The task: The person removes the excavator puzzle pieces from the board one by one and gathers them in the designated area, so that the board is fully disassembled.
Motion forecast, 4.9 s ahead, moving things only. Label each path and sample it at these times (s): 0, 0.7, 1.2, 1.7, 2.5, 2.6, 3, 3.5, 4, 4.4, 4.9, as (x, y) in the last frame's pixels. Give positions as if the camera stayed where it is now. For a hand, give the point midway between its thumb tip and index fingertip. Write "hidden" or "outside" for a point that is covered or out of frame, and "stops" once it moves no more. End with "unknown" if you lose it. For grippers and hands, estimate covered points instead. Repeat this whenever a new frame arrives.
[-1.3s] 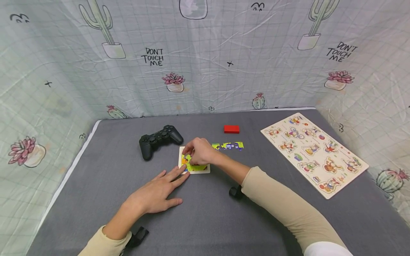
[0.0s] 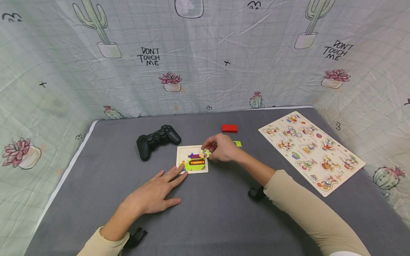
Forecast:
green and orange jigsaw piece: (206, 153) (214, 156) stops
right hand: (204, 154) (213, 156) (215, 157) (215, 159) (215, 157) (215, 157) (209, 156) (198, 157) (191, 158) stops

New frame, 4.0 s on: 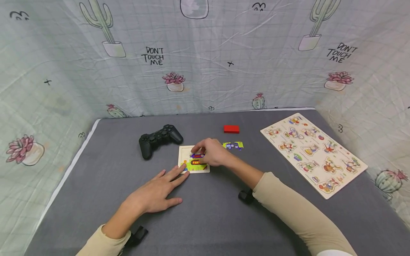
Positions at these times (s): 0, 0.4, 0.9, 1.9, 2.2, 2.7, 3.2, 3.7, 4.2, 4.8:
purple and red jigsaw piece: (194, 158) (194, 158) (194, 158) (194, 157) (194, 157) (194, 156) (195, 156) (198, 157) (207, 156) (219, 156)
right hand: (193, 158) (193, 158) (192, 159) (193, 159) (191, 159) (190, 159) (190, 160) (197, 159) (205, 158) (217, 157)

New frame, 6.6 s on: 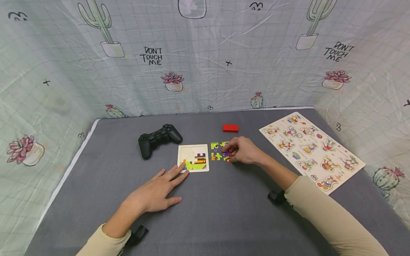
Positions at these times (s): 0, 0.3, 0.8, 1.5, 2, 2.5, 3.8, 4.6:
right hand: (225, 157) (225, 157) (224, 156) (209, 154) (201, 157) stops

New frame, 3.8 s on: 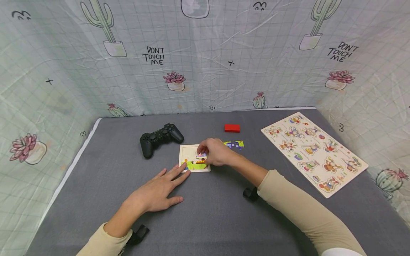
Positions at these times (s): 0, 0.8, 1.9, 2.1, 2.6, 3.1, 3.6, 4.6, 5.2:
purple, orange and green jigsaw piece: (202, 156) (202, 156) (213, 154) (217, 153) (226, 151) (235, 151) (239, 153) stops
right hand: (201, 159) (200, 157) (212, 155) (216, 154) (227, 151) (236, 152) stops

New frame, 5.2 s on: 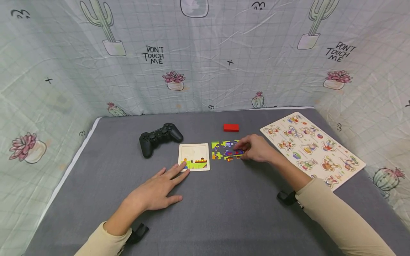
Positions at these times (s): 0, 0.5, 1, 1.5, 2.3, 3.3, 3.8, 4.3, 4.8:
right hand: (237, 153) (227, 153) (212, 155) (193, 159) (186, 163) stops

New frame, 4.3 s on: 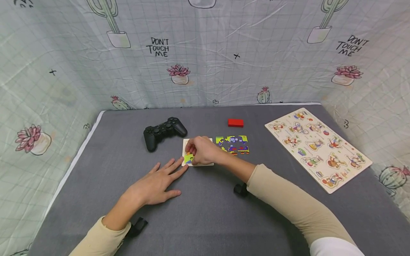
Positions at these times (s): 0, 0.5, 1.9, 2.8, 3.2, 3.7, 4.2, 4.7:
green and blue corner jigsaw piece: (188, 159) (189, 157) (213, 157) (221, 162) stops
right hand: (188, 159) (190, 158) (214, 157) (221, 162) (222, 162) (222, 162) (222, 162) (218, 162)

